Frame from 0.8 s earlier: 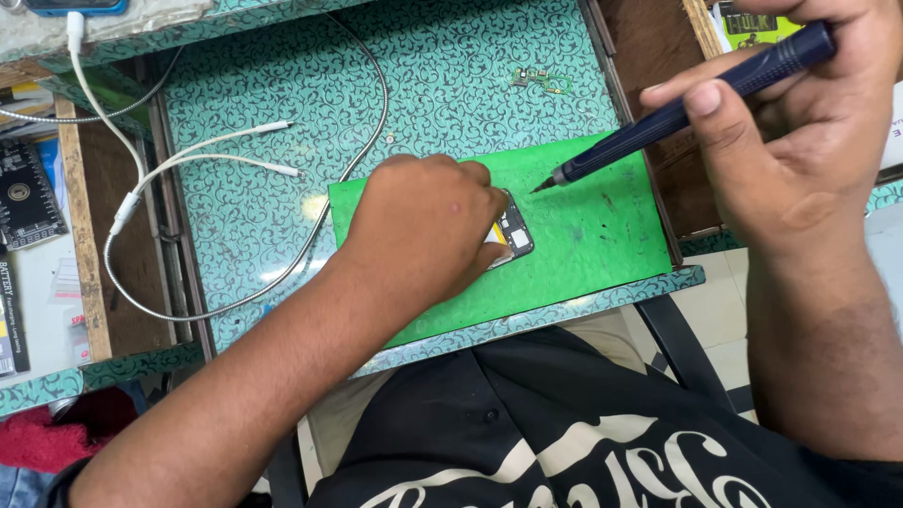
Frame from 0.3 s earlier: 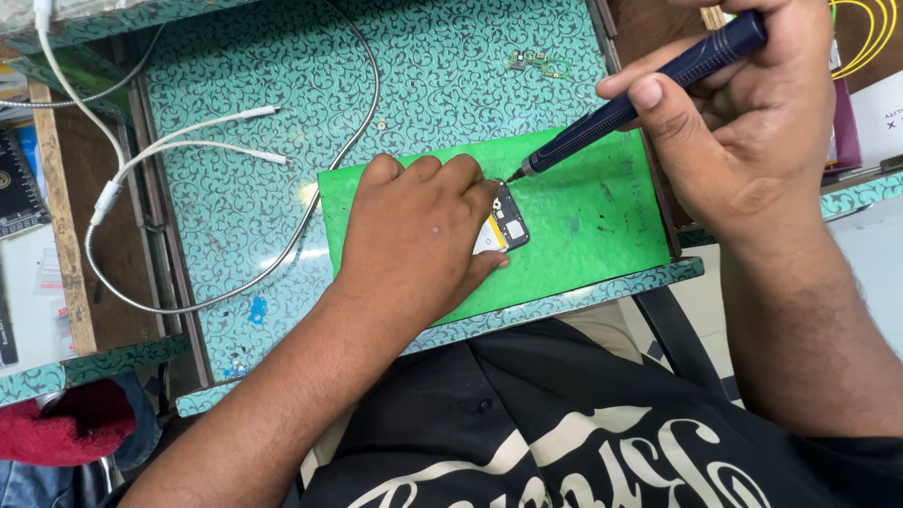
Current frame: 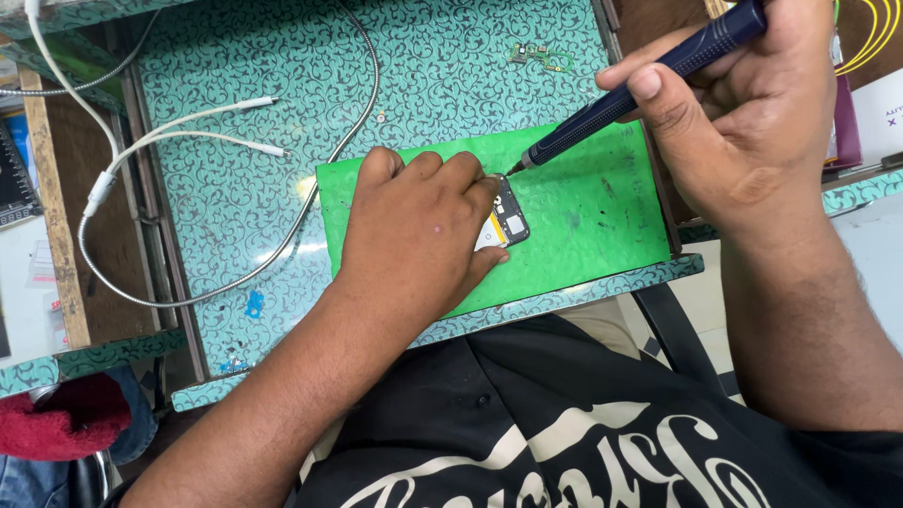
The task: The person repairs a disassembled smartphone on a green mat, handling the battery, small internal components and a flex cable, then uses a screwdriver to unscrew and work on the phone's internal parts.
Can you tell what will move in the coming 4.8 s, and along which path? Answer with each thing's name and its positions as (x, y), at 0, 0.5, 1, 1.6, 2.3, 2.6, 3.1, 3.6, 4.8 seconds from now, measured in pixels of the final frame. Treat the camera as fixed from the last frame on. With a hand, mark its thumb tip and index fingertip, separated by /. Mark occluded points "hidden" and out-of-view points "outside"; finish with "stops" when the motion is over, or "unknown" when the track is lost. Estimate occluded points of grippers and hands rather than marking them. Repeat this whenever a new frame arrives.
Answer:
dark blue precision screwdriver: (639, 87) (632, 89) (634, 85) (573, 94) (559, 88) (561, 86) (563, 79) (553, 75) (559, 70)
right hand: (644, 80)/outside (644, 89)/(700, 9) (655, 87)/(696, 11) (576, 108)/(599, 41) (577, 60)/(603, 46) (574, 43)/(620, 44) (578, 36)/(627, 39) (572, 37)/(611, 24) (594, 25)/(634, 3)

